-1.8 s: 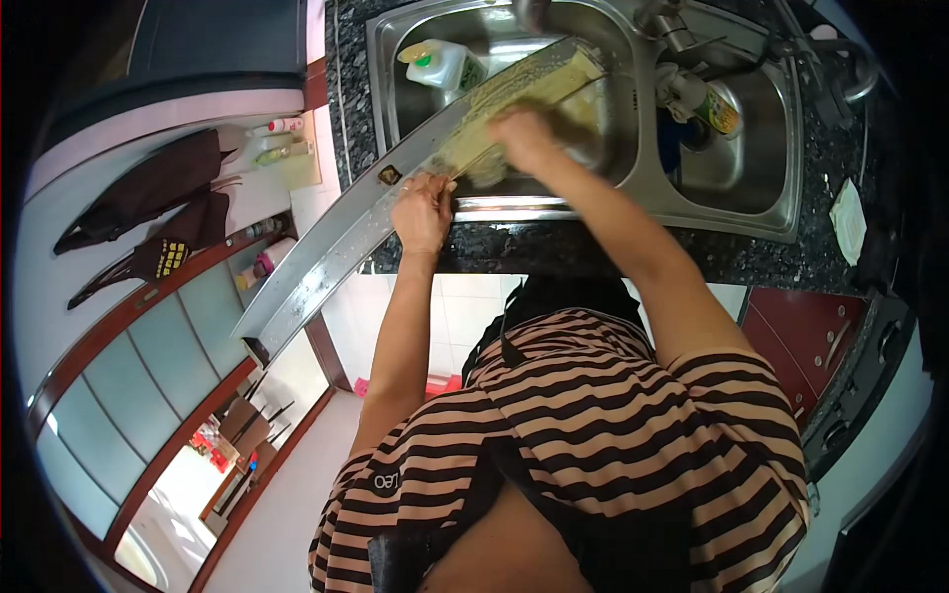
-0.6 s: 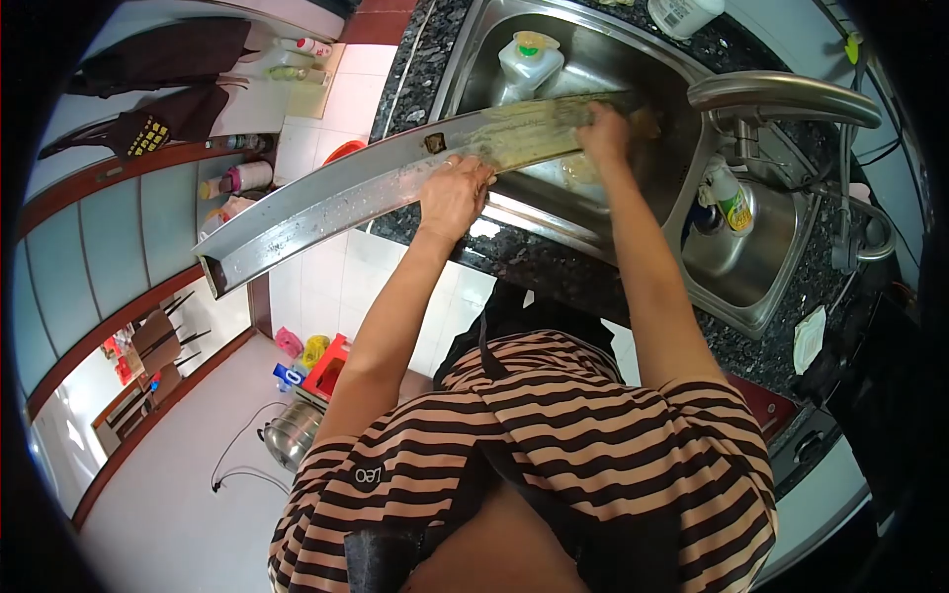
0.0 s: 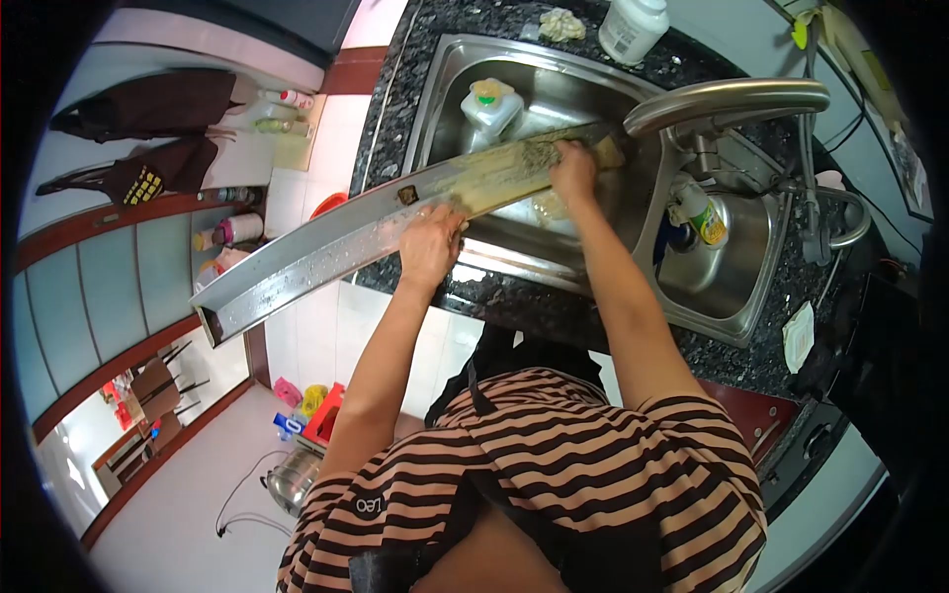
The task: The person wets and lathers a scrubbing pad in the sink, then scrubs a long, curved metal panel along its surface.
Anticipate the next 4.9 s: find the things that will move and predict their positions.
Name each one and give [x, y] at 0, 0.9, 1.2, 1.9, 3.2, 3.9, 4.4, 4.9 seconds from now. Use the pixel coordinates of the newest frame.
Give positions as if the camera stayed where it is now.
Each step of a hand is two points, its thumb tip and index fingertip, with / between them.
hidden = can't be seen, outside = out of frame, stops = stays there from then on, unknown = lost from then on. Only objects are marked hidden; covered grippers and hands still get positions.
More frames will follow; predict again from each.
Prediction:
long metal panel: [406, 211] [409, 211] [407, 212] [377, 229] [394, 217] [388, 219] [388, 216] [391, 236]
steel wool scrubbing pad: [549, 156] [584, 141] [469, 176] [449, 206] [452, 207] [506, 218] [553, 199] [483, 223]
left hand: [463, 227]/[460, 222] [460, 228]/[461, 221] [463, 226]/[463, 221] [403, 253]/[406, 246] [419, 243]/[414, 240] [398, 258]/[397, 249] [382, 252]/[385, 247] [403, 267]/[388, 254]
right hand: [554, 166]/[555, 143] [568, 155]/[571, 158] [490, 185]/[491, 173] [457, 208]/[460, 192] [481, 222]/[484, 200] [526, 205]/[507, 195] [572, 187]/[555, 176] [514, 207]/[492, 195]

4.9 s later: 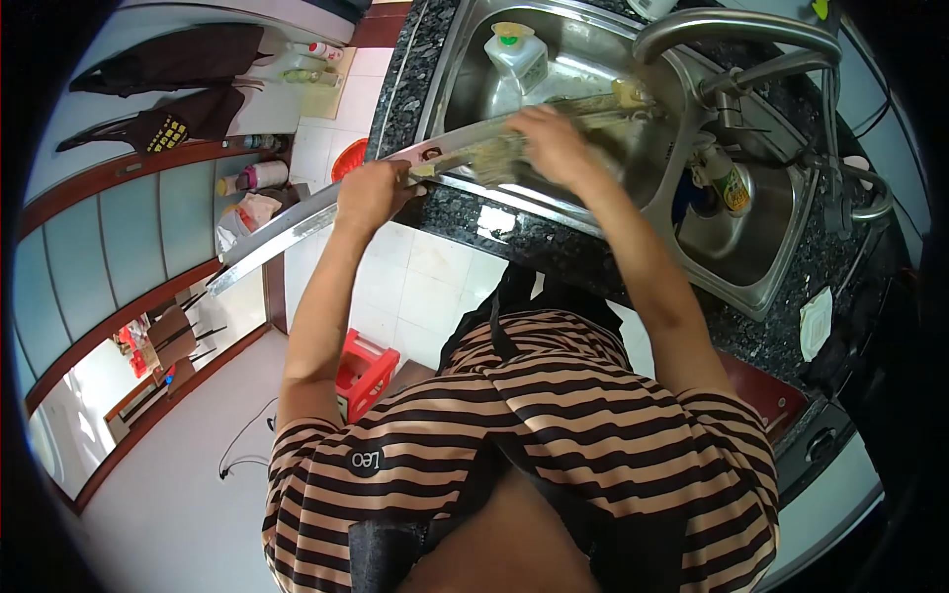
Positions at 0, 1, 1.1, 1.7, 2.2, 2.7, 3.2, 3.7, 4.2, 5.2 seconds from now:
long metal panel: [408, 163] [393, 136] [402, 129] [421, 129] [426, 132] [429, 135] [423, 128] [427, 128] [443, 139] [425, 156]
steel wool scrubbing pad: [500, 154] [545, 112] [528, 111] [497, 119] [581, 125] [602, 129] [588, 134] [516, 108] [651, 99] [636, 95]
left hand: [417, 193]/[404, 180] [419, 146]/[391, 125] [434, 135]/[400, 123] [448, 133]/[413, 110] [448, 146]/[420, 104] [455, 148]/[427, 105] [455, 145]/[433, 97] [446, 148]/[439, 101] [431, 168]/[445, 147] [435, 185]/[461, 163]
right hand: [531, 141]/[509, 128] [578, 107]/[556, 74] [562, 108]/[545, 76] [508, 132]/[528, 93] [583, 100]/[594, 85] [570, 113]/[606, 115] [581, 89]/[610, 110] [508, 109]/[554, 132] [650, 99]/[661, 103] [631, 98]/[633, 102]

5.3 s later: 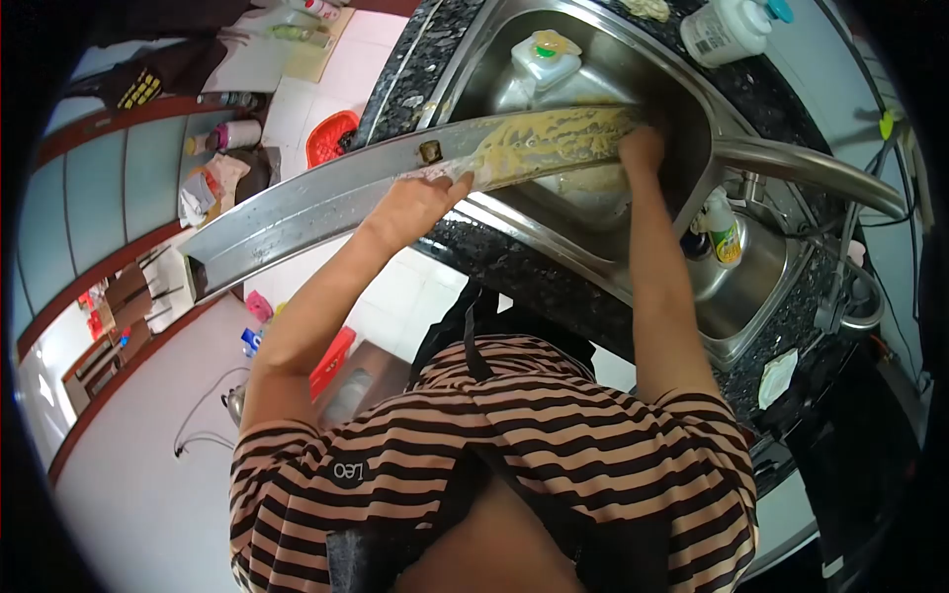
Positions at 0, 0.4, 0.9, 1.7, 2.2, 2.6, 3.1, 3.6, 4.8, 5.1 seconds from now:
long metal panel: [421, 165] [406, 168] [379, 176] [366, 177] [367, 179] [368, 180] [362, 176] [361, 176] stops
steel wool scrubbing pad: [635, 125] [472, 159] [405, 179] [470, 149] [456, 155] [434, 164] [427, 162] [434, 156] [421, 163] [430, 158]
left hand: [435, 198]/[469, 176] [440, 199]/[467, 179] [400, 217]/[408, 203] [400, 204]/[401, 200] [403, 204]/[403, 201] [403, 205]/[407, 190] [402, 201]/[403, 198] stops
right hand: [631, 136]/[633, 137] [499, 156]/[487, 145] [423, 169]/[409, 163] [484, 132]/[470, 125] [471, 141]/[456, 135] [450, 167]/[443, 149] [444, 163]/[429, 152] [456, 160]/[440, 153] [428, 150]/[414, 143] [442, 153]/[433, 146]

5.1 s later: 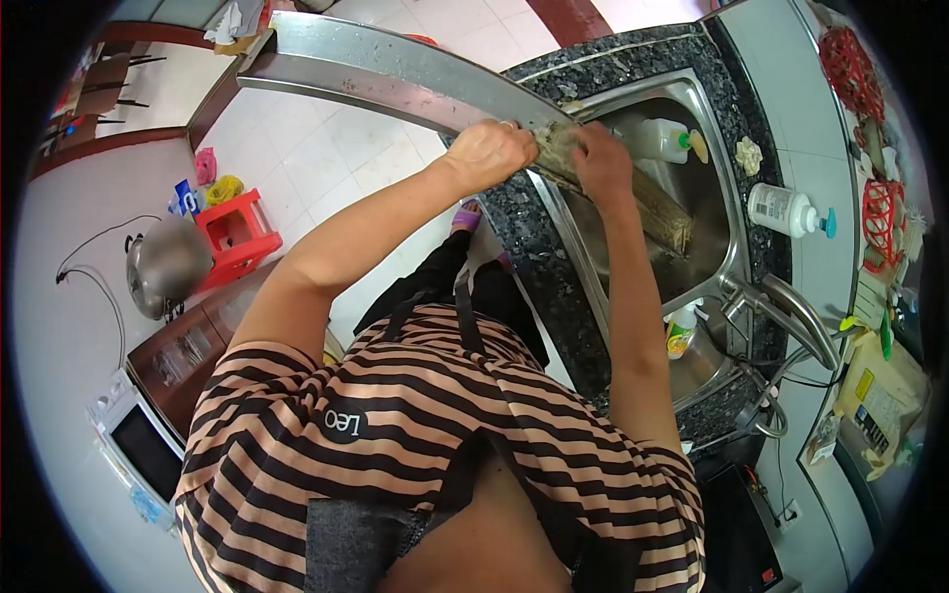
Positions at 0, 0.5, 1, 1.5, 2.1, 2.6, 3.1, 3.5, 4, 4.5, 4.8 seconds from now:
right hand: [575, 148]/[570, 137] [549, 146]/[550, 134] [552, 132]/[562, 121] [566, 153]/[570, 136] [554, 146]/[556, 131] [553, 139]/[559, 126] [572, 157]/[577, 141] [574, 154]/[579, 143] [569, 145]/[572, 130] [583, 150]/[583, 138] [577, 154]/[576, 140]

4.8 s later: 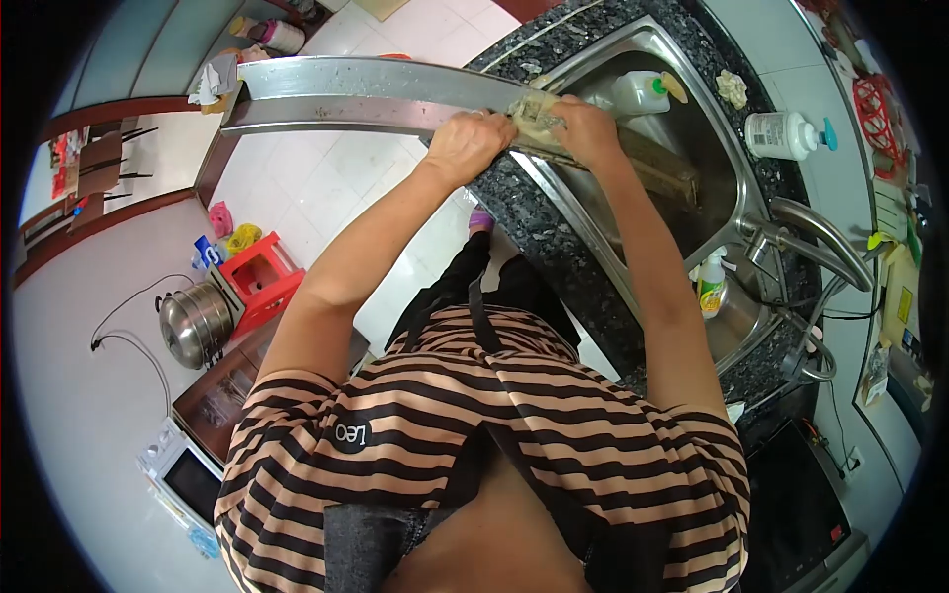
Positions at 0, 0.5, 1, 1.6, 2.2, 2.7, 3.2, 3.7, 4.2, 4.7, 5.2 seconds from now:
long metal panel: [472, 102] [469, 101] [464, 104] [461, 101] [464, 95] [468, 97] [473, 98] [480, 97] [491, 101] [505, 99] [514, 103]
steel wool scrubbing pad: [543, 119] [532, 108] [525, 116] [540, 119] [530, 112] [557, 122] [518, 112] [509, 88] [531, 94] [632, 152] [639, 144]
left hand: [498, 136]/[508, 129] [497, 137]/[504, 130] [498, 139]/[495, 139] [499, 136]/[498, 133] [501, 134]/[500, 131] [499, 134]/[502, 129] [500, 134]/[500, 133] [496, 137]/[503, 133] [501, 137]/[512, 128] [513, 133]/[528, 127] [520, 134]/[539, 130]
right hand: [554, 126]/[550, 112] [541, 112]/[532, 98] [539, 122]/[529, 108] [557, 123]/[546, 116] [538, 115]/[535, 100] [566, 132]/[565, 120] [528, 116]/[523, 102] [521, 92]/[524, 83] [537, 103]/[539, 88] [628, 144]/[635, 140] [637, 139]/[644, 135]

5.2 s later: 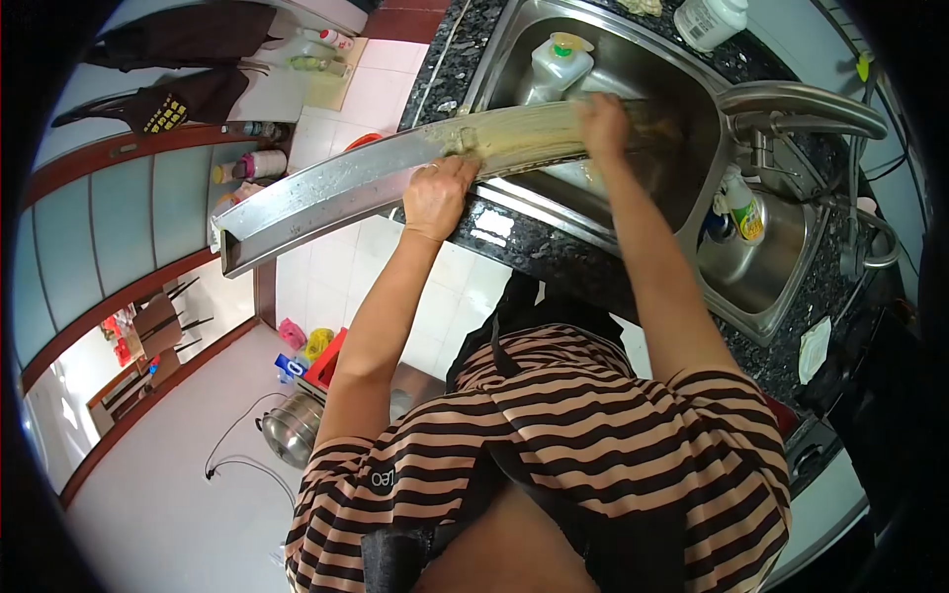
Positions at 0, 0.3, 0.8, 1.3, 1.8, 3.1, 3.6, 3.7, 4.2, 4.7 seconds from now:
long metal panel: [440, 153] [434, 161] [423, 172] [419, 175] [409, 177] [444, 172] [458, 177] [459, 175] [442, 174] [402, 155]
steel wool scrubbing pad: [590, 111] [578, 123] [546, 154] [480, 150] [569, 144] [577, 151] [643, 133] [638, 138] [626, 160] [618, 135]
left hand: [461, 177]/[477, 162] [445, 188]/[447, 177] [440, 200]/[439, 194] [413, 216]/[413, 211] [441, 237]/[438, 230] [449, 198]/[422, 182] [468, 203]/[442, 188] [470, 202]/[444, 185] [465, 196]/[435, 180] [413, 161]/[412, 152]
right hand: [586, 108]/[590, 99] [564, 123]/[569, 113] [535, 163]/[531, 150] [469, 210]/[458, 193] [547, 178]/[538, 165] [538, 170]/[518, 157] [634, 137]/[632, 133] [622, 143]/[622, 142] [584, 164]/[582, 156] [613, 132]/[620, 120]

